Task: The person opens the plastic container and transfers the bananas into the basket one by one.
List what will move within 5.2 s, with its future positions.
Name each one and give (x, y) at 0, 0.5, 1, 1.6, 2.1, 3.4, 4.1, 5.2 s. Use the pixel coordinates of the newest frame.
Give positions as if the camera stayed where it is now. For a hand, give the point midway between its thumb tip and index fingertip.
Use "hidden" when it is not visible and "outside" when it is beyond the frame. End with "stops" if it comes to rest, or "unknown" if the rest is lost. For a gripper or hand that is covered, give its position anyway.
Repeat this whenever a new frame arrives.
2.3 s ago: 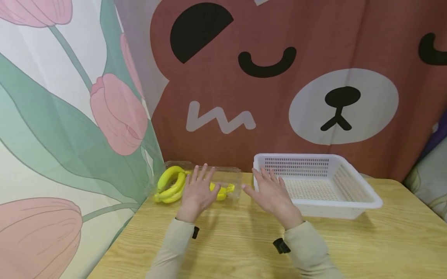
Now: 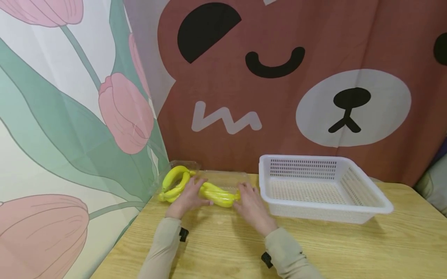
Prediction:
clear plastic clamshell container: (222, 191) (225, 191) (225, 190) (225, 190) (225, 190) (228, 178) stops
left hand: (212, 192) (213, 192) (208, 190) (200, 185) (212, 193) (214, 190) stops
right hand: (237, 193) (238, 195) (241, 200) (242, 196) (245, 186) (250, 164) (238, 176) (229, 198)

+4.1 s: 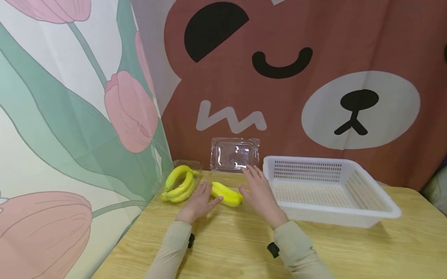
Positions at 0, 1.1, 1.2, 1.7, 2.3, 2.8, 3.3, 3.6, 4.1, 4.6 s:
small yellow banana bunch: (228, 195) (223, 192) (223, 192) (222, 190) (223, 188) (223, 179) (223, 172) (226, 171) (232, 167) (242, 163)
right hand: (242, 177) (232, 199) (232, 200) (232, 200) (232, 196) (231, 187) (232, 178) (234, 176) (239, 173) (249, 169)

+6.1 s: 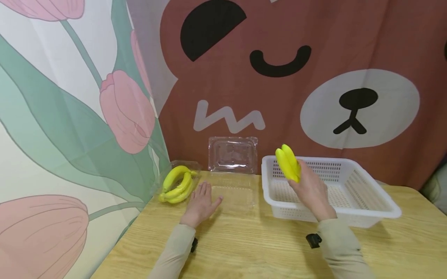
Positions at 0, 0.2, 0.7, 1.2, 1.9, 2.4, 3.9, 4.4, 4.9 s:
small yellow banana bunch: (289, 164) (295, 164) (309, 167) (320, 171) (318, 175) (313, 187) stops
right hand: (295, 171) (300, 172) (315, 177) (325, 182) (323, 184) (322, 183) (313, 180) (294, 179) (269, 180)

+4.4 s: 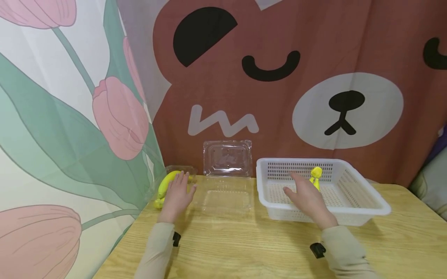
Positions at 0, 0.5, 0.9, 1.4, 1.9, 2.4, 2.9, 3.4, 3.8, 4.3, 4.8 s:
left hand: (194, 179) (183, 177) (171, 178) (156, 184) (154, 186) (155, 187) (152, 188) (154, 190) (154, 190) (152, 189) (154, 184)
right hand: (288, 180) (264, 182) (244, 185) (223, 188) (202, 195) (183, 202) (183, 204) (183, 205) (184, 205) (187, 201) (187, 195)

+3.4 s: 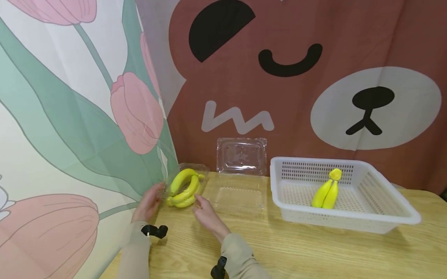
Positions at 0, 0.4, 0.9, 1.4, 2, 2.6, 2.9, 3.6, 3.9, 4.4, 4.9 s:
clear plastic box of large bananas: (184, 188) (185, 188) (186, 186) (187, 181) (192, 172) (196, 165) (198, 164) (206, 163) (211, 162) (222, 162) (236, 162)
left hand: (167, 185) (167, 185) (165, 184) (167, 179) (170, 171) (175, 164) (176, 163) (183, 164) (190, 163) (201, 163) (215, 163)
right hand: (195, 201) (196, 201) (199, 197) (199, 191) (204, 182) (210, 172) (212, 169) (223, 167) (228, 167) (242, 167) (256, 167)

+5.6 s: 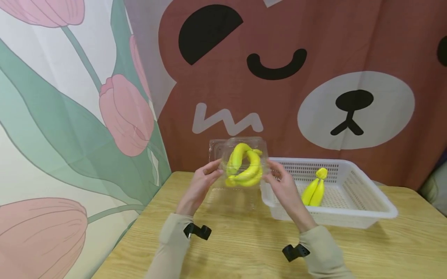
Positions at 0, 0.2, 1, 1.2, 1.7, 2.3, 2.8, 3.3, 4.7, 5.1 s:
clear plastic box of large bananas: (244, 164) (249, 164) (272, 165) (277, 166) (287, 168) (288, 170) (288, 172) (293, 178) (307, 236) (311, 247)
left hand: (224, 165) (229, 165) (253, 167) (258, 168) (267, 170) (268, 171) (267, 173) (270, 178) (278, 217) (283, 228)
right hand: (267, 167) (272, 168) (301, 170) (306, 171) (318, 171) (319, 173) (318, 173) (324, 183) (356, 256) (361, 260)

